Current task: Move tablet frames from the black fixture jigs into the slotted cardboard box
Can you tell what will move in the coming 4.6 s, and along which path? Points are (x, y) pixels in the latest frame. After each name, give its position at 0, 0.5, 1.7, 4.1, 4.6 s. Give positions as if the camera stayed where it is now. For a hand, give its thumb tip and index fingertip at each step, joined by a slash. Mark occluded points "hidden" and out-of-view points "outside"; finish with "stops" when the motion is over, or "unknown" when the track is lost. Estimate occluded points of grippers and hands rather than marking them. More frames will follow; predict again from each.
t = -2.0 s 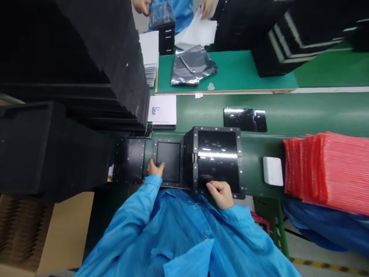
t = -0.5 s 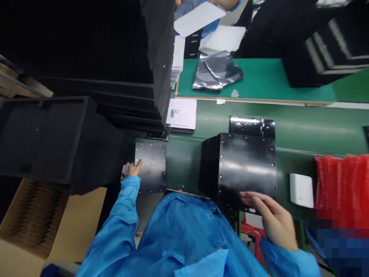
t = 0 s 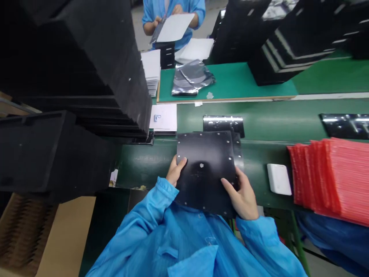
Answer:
black jig plate with silver studs: (205, 171) (224, 165) hidden hidden hidden
black foam tray: (29, 152) (29, 152) (29, 152) (27, 165) hidden
left hand: (184, 157)/(184, 153) (249, 187)/(234, 162) (216, 173)/(199, 154) (60, 176)/(51, 171) (173, 189)/(170, 171)
right hand: (220, 178)/(228, 164) (237, 169)/(236, 163) (273, 187)/(251, 170) unknown

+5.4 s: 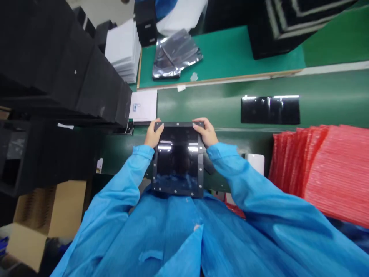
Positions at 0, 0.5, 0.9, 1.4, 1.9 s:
black jig plate with silver studs: hidden hidden hidden (137, 159) (176, 167)
glossy black tablet panel: (179, 158) (176, 160) (170, 161) (165, 164) hidden
left hand: (162, 125)/(161, 120) (172, 203)/(177, 200) (154, 166)/(156, 155) (139, 172)/(142, 155) (201, 200)/(190, 168)
right hand: (191, 127)/(191, 124) (183, 136)/(176, 136) (175, 148)/(171, 140) (148, 181)/(149, 164) (193, 175)/(188, 164)

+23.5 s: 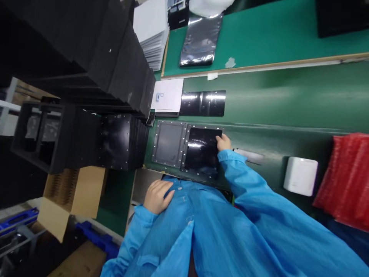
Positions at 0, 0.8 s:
left hand: (174, 190)/(176, 185) (190, 161)/(183, 145)

